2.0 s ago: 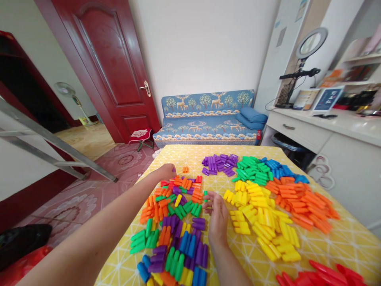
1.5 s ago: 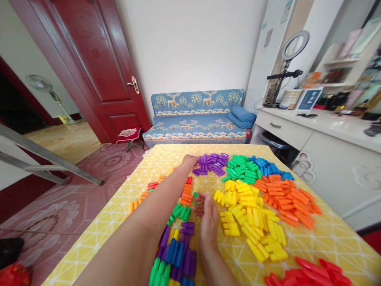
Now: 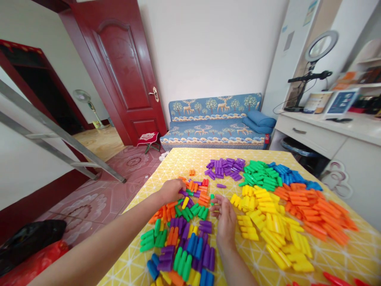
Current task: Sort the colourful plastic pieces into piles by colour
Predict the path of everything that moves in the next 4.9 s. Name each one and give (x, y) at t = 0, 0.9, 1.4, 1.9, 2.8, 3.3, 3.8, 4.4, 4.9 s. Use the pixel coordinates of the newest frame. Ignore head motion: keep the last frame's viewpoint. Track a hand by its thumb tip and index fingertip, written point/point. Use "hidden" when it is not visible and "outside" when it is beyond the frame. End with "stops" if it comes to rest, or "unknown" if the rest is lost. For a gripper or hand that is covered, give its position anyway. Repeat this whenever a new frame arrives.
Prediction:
small purple plastic piece: (183, 193) (198, 179) (199, 179) (199, 168) (225, 158) hidden hidden hidden hidden
left hand: (181, 197)/(183, 192) (196, 187)/(202, 181) (197, 183)/(202, 181) (202, 172)/(203, 171) (228, 162)/(228, 157) (228, 152)/(225, 148) (224, 186)/(224, 186) (192, 179)/(198, 178) (175, 184)/(178, 183)

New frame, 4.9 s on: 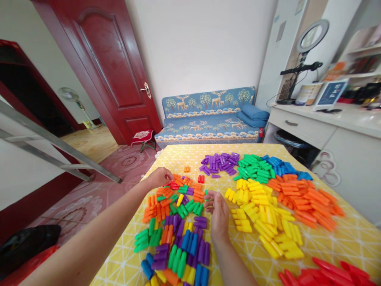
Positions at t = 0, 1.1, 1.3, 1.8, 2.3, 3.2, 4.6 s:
red plastic block: (174, 186) (178, 167) (191, 176) (191, 168) (203, 176) (206, 199) (239, 195)
pair of red plastic pieces: (201, 179) (201, 179) (201, 179) (201, 179) (201, 186) (201, 202) (237, 185)
joined green and orange pieces: hidden (185, 181) (200, 193) (182, 208) (182, 208) hidden hidden
left hand: (170, 182)/(173, 181) (184, 171)/(179, 172) (197, 182)/(192, 180) (194, 171)/(194, 169) (204, 182)/(206, 177) (206, 208)/(211, 183) (175, 195)/(171, 189)
right hand: (219, 193)/(208, 193) (218, 193)/(209, 193) (206, 194)/(204, 188) (195, 202)/(188, 200) (214, 193)/(204, 194) (201, 197)/(205, 189) (240, 183)/(232, 181)

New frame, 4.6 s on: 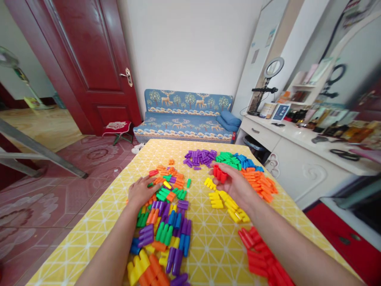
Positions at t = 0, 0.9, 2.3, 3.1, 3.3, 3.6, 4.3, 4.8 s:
red plastic block: (220, 174) hidden (266, 210) stops
orange plastic block: (178, 185) (178, 185) (194, 183) (178, 191) (181, 189) (201, 173) (255, 167) (249, 166)
left hand: (161, 183)/(156, 178) (161, 183)/(156, 178) (179, 186)/(185, 175) (176, 184)/(178, 182) (175, 183)/(178, 182) (176, 188)/(180, 185) stops
right hand: (220, 168)/(214, 167) (242, 200)/(240, 194) (195, 183)/(195, 180) (180, 191)/(178, 185) (182, 190)/(181, 185) (204, 173)/(203, 168) (255, 164)/(259, 162) (248, 162)/(252, 164)

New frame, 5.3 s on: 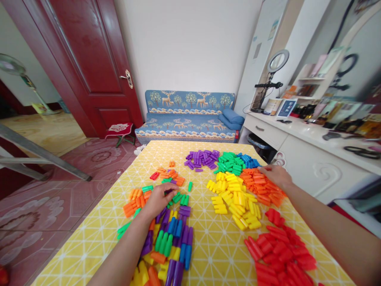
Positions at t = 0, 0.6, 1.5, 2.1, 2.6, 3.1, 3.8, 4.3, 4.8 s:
orange plastic block: (164, 175) (164, 175) (173, 176) (162, 172) (179, 192) (181, 193) (181, 189) (180, 192) (177, 191)
left hand: (176, 192)/(179, 190) (175, 192)/(179, 190) (174, 180)/(177, 172) (163, 175)/(167, 171) (181, 194)/(185, 189) (180, 197)/(186, 189) (181, 195)/(183, 189) (179, 192)/(177, 199) (173, 188)/(175, 184)
right hand: (259, 169)/(262, 171) (207, 172)/(204, 171) (191, 190)/(191, 188) (190, 190)/(189, 188) (181, 195)/(181, 187) (181, 196)/(183, 185) (183, 194)/(182, 191) (180, 195)/(180, 188) (180, 195)/(182, 189)

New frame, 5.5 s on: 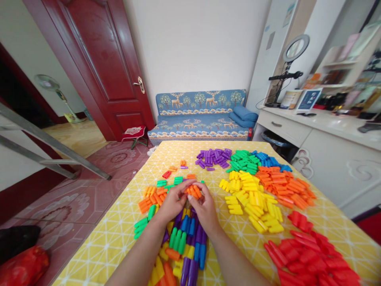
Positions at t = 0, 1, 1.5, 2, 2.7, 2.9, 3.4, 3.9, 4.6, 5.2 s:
orange plastic block: (194, 191) (268, 169) (287, 174) (286, 176) hidden hidden hidden hidden hidden hidden
green plastic block: (179, 180) (179, 180) (179, 180) (179, 180) (179, 180) (179, 180) (178, 179) (169, 186) (174, 191) (173, 192)
short purple plastic block: (186, 181) (186, 181) (186, 181) (186, 181) (186, 181) (186, 181) (185, 180) (179, 184) (184, 190) (195, 184)
short orange plastic block: (191, 177) (191, 177) (191, 177) (191, 177) (191, 177) (191, 177) (190, 176) (185, 180) (194, 188) (191, 184)
left hand: (190, 196)/(196, 180) (192, 194)/(195, 185) (192, 194)/(195, 185) (191, 193)/(195, 186) (188, 187)/(192, 184) (180, 175)/(182, 173) (177, 185)/(183, 176) (174, 191)/(177, 186) (179, 195)/(179, 187) (178, 197)/(177, 190)
right hand: (191, 196)/(193, 186) (272, 168)/(276, 166) (287, 171)/(294, 174) (289, 159)/(291, 165) (203, 188)/(201, 187) (201, 189)/(199, 189) (202, 189)/(198, 189) (199, 188)/(197, 184) (199, 188)/(198, 182) (197, 190)/(198, 178)

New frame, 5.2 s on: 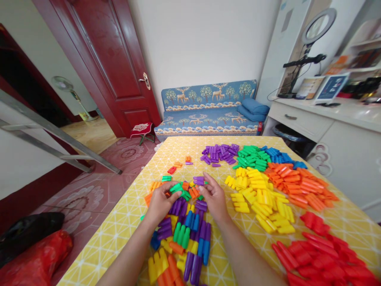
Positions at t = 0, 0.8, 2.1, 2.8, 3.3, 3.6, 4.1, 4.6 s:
green plastic block: (176, 188) (173, 177) stops
blue plastic block: (190, 220) (195, 210) (185, 194) (185, 196) (182, 205) stops
ridged purple plastic block: (201, 206) (201, 206) (201, 206) (201, 206) (202, 202) (202, 193) (198, 188) (201, 186)
left hand: (182, 192)/(181, 185) (194, 215)/(203, 206) (186, 196)/(192, 189) (180, 187)/(187, 182) (180, 190)/(191, 184) (187, 194)/(190, 185) (190, 191)/(190, 188) (195, 194)/(194, 177)
right hand: (201, 186)/(203, 174) (203, 184)/(201, 181) (202, 192)/(202, 185) (201, 188)/(201, 176) (199, 205)/(202, 196) (201, 195)/(200, 193) (196, 191)/(195, 181) (196, 187)/(198, 184)

